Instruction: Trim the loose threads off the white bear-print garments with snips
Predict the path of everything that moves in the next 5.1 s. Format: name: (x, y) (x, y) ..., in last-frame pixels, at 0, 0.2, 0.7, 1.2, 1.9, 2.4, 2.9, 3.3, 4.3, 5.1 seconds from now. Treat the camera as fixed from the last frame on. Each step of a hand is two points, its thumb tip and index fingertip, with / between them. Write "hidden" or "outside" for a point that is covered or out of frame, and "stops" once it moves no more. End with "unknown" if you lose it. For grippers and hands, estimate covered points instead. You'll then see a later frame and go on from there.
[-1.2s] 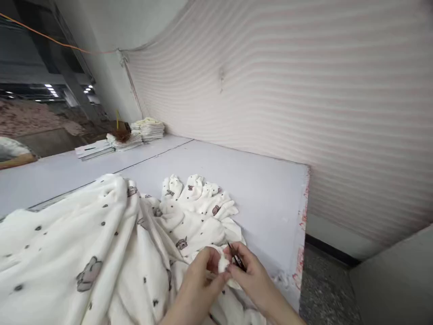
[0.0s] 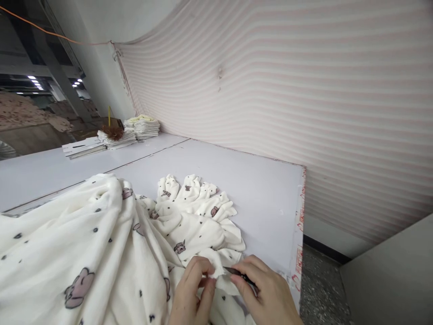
black thread snips: (239, 275) (242, 280) (238, 276) (231, 263) (228, 274) (228, 273) (232, 263) (238, 232) (244, 254) (249, 277)
white bear-print garment: (220, 284) (219, 279) (216, 273) (216, 276) (213, 281) (215, 283) (216, 276) (221, 274) hidden hidden
white bear-print garment: (202, 237) (202, 237) (202, 237) (202, 237) (202, 237) (202, 237) (202, 237) (205, 234) (213, 260) (219, 266)
left hand: (211, 275)/(215, 279) (211, 273)/(213, 280) (214, 274)/(215, 276) (213, 270)/(214, 271) (213, 265)/(212, 272) (212, 269)/(213, 272) (218, 275)/(212, 272) (197, 271)/(199, 281) (211, 288)/(205, 286) unknown
right hand: (236, 273)/(230, 272) (232, 278)/(227, 275) (226, 281)/(224, 260) (223, 259)/(217, 262) (224, 280)/(219, 264) (216, 274)/(215, 284) (219, 268)/(222, 267) (235, 236)/(235, 232) (238, 255)/(231, 252) (238, 272)/(233, 275)

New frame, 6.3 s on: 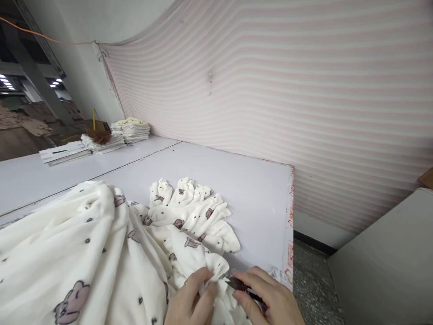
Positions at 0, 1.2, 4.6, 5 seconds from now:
black thread snips: (242, 287) (229, 276) (228, 267) (229, 270)
white bear-print garment: hidden (208, 284) (208, 274) (210, 279)
right hand: (236, 292)/(230, 277) (227, 276)/(216, 265) (222, 268)/(221, 267) (221, 269)/(214, 268)

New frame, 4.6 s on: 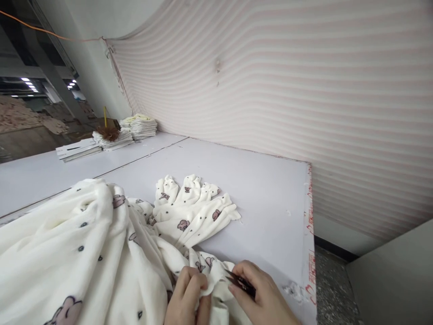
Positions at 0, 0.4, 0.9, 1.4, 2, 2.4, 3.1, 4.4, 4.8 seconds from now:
black thread snips: (240, 283) (241, 287) (239, 285) (221, 280) (224, 271) (222, 279) (227, 253) (207, 300) (158, 235)
white bear-print garment: (216, 289) (218, 295) (219, 299) (202, 292) (209, 292) (208, 296) (214, 291) hidden hidden
white bear-print garment: hidden hidden hidden hidden hidden hidden (192, 227) (192, 227) (202, 266)
right hand: (232, 283)/(232, 282) (232, 285)/(224, 281) (229, 284)/(222, 286) (215, 280)/(210, 274) (212, 270)/(216, 278) (213, 279)/(209, 280) (218, 249)/(218, 260) (197, 287)/(195, 295) (159, 235)/(161, 228)

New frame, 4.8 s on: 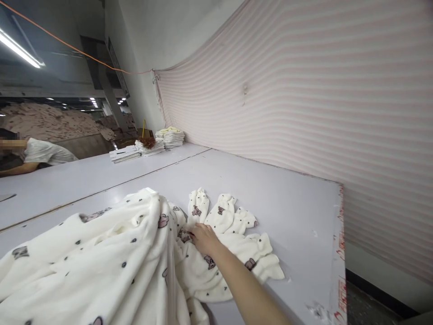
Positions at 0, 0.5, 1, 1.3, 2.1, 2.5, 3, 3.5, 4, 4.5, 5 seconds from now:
black thread snips: (189, 234) (289, 264) outside (330, 323) (299, 323) (295, 316) outside outside (289, 322) outside outside
white bear-print garment: (227, 269) (254, 314) outside outside outside outside (262, 322) (262, 321) outside outside outside
right hand: (190, 233)/(191, 228) (278, 260)/(267, 252) (302, 306)/outside (309, 304)/(306, 319) (282, 308)/(282, 324) (296, 315)/(288, 310) outside/(269, 323) outside (283, 322)/(273, 310) (275, 322)/outside outside

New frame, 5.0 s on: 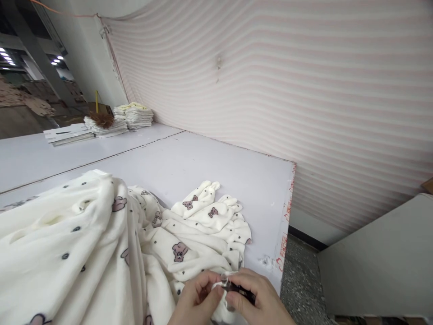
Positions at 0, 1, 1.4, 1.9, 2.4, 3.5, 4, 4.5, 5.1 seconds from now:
black thread snips: (238, 290) (248, 255) (252, 263) (241, 259) (228, 275) (220, 267) (243, 240) (242, 244) (240, 268)
white bear-print garment: (222, 298) (206, 253) (213, 254) (214, 264) (211, 262) (206, 257) (199, 274) hidden hidden
white bear-print garment: hidden (229, 230) (229, 230) (229, 230) (229, 230) (229, 230) (221, 237) (222, 251) (217, 261)
left hand: (224, 283)/(225, 289) (218, 280)/(219, 263) (211, 274)/(218, 276) (205, 283)/(211, 271) (196, 279)/(208, 275) (210, 265)/(211, 269) (196, 261)/(193, 270) (221, 278)/(221, 264) (216, 274)/(214, 263)
right hand: (229, 294)/(226, 298) (235, 253)/(238, 265) (241, 261)/(234, 243) (228, 254)/(228, 265) (229, 281)/(222, 270) (223, 270)/(214, 260) (248, 243)/(240, 233) (235, 234)/(231, 243) (228, 265)/(226, 273)

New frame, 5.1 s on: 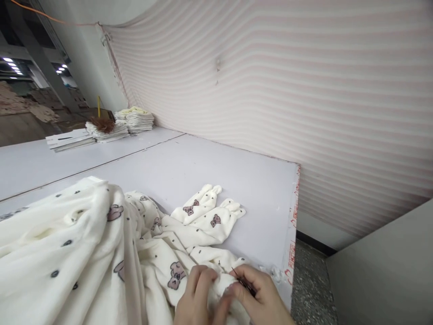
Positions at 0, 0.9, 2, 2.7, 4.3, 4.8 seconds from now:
black thread snips: (245, 283) (244, 270) (246, 283) (238, 281) (255, 241) (249, 271)
white bear-print garment: (220, 275) (220, 278) hidden (216, 286) hidden hidden
white bear-print garment: (216, 223) (216, 223) (216, 223) (216, 223) (217, 246) (223, 262)
right hand: (232, 280)/(230, 289) (231, 267)/(233, 276) (235, 284)/(231, 285) (224, 277)/(228, 283) (243, 235)/(243, 234) (237, 266)/(233, 262)

